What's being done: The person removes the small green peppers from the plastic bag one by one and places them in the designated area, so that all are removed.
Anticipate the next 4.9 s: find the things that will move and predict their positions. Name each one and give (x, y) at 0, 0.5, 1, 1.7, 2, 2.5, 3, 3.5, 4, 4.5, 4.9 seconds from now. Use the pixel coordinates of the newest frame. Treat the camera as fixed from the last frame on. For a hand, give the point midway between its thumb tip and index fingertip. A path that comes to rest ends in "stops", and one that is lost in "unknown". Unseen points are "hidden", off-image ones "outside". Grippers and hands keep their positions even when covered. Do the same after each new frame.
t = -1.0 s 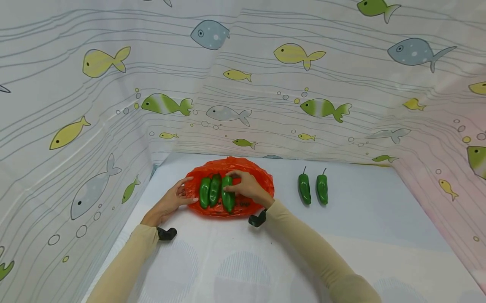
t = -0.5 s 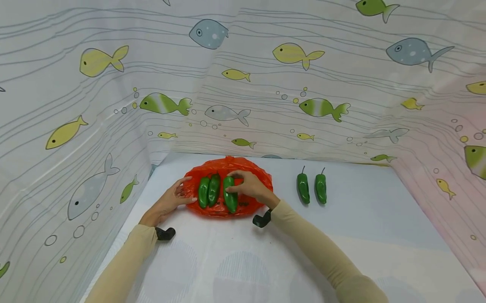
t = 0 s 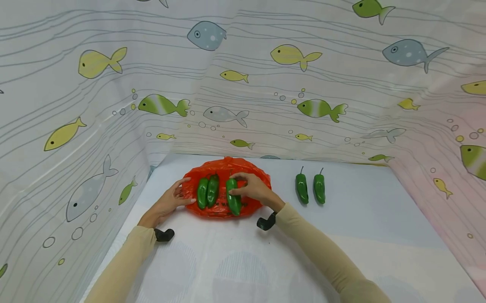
small green pepper: (233, 196) (240, 197) (248, 195) (264, 192) (272, 192) (285, 190) (301, 190) (315, 190) (329, 190) (336, 193) (337, 193)
right hand: (225, 187) (231, 187) (240, 182) (256, 181) (265, 180) (279, 179) (295, 177) (311, 177) (324, 178) (331, 180) (332, 180)

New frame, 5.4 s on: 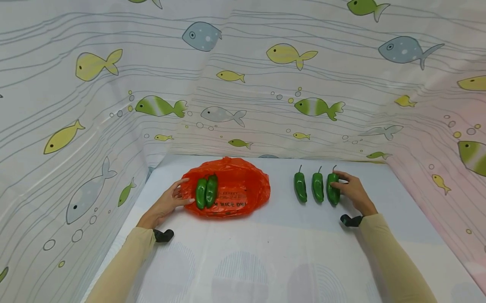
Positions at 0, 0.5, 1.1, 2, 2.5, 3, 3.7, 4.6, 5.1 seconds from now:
right hand: (329, 178) (331, 177) (326, 169) (280, 167) (258, 169) (236, 177) (216, 182) (205, 181) (205, 182)

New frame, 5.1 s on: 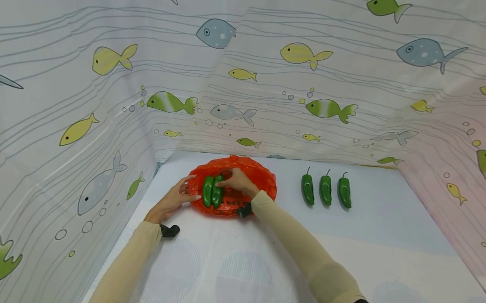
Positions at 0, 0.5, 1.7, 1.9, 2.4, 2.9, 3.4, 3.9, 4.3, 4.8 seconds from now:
small green pepper: (218, 191) (218, 193) (226, 191) (228, 191) (232, 195) (237, 196) (245, 196) (254, 196) (260, 194) (268, 194)
right hand: (212, 179) (211, 181) (219, 178) (220, 179) (223, 182) (228, 184) (237, 183) (246, 182) (252, 181) (261, 180)

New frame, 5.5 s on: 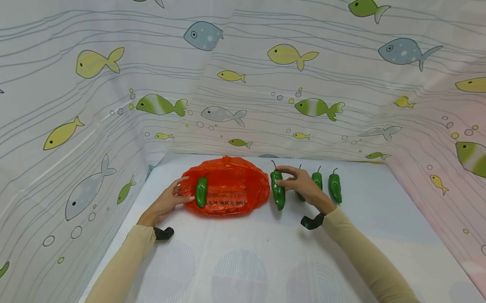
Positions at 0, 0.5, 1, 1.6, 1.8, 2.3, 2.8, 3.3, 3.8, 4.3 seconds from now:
small green pepper: (278, 189) (294, 189) (309, 190) (329, 191) (335, 193) (349, 195) (354, 195) (352, 191) stops
right hand: (272, 177) (289, 176) (305, 176) (326, 177) (332, 178) (346, 180) (351, 180) (349, 177) stops

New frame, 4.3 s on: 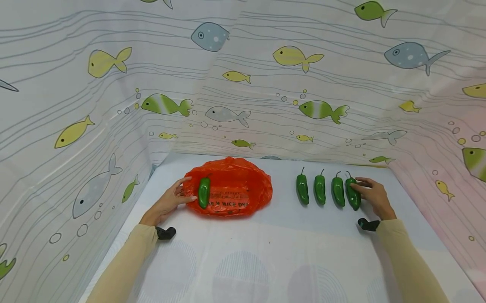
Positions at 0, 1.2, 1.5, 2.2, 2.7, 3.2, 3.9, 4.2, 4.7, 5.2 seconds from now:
right hand: (352, 181) (321, 164) (307, 163) (275, 165) (253, 169) (231, 178) (210, 189) (205, 191) (199, 190) (200, 183)

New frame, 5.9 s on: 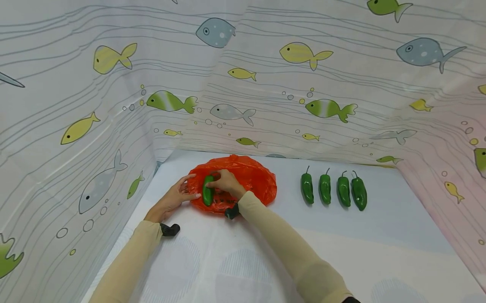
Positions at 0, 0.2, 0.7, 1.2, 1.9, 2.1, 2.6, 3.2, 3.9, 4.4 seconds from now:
small green pepper: (208, 191) (209, 191) (209, 192) (213, 191) (218, 195) (220, 196) (223, 194) (233, 193) (246, 192) (258, 192)
right hand: (203, 180) (203, 181) (203, 181) (204, 181) (210, 184) (211, 184) (215, 183) (225, 181) (239, 180) (251, 179)

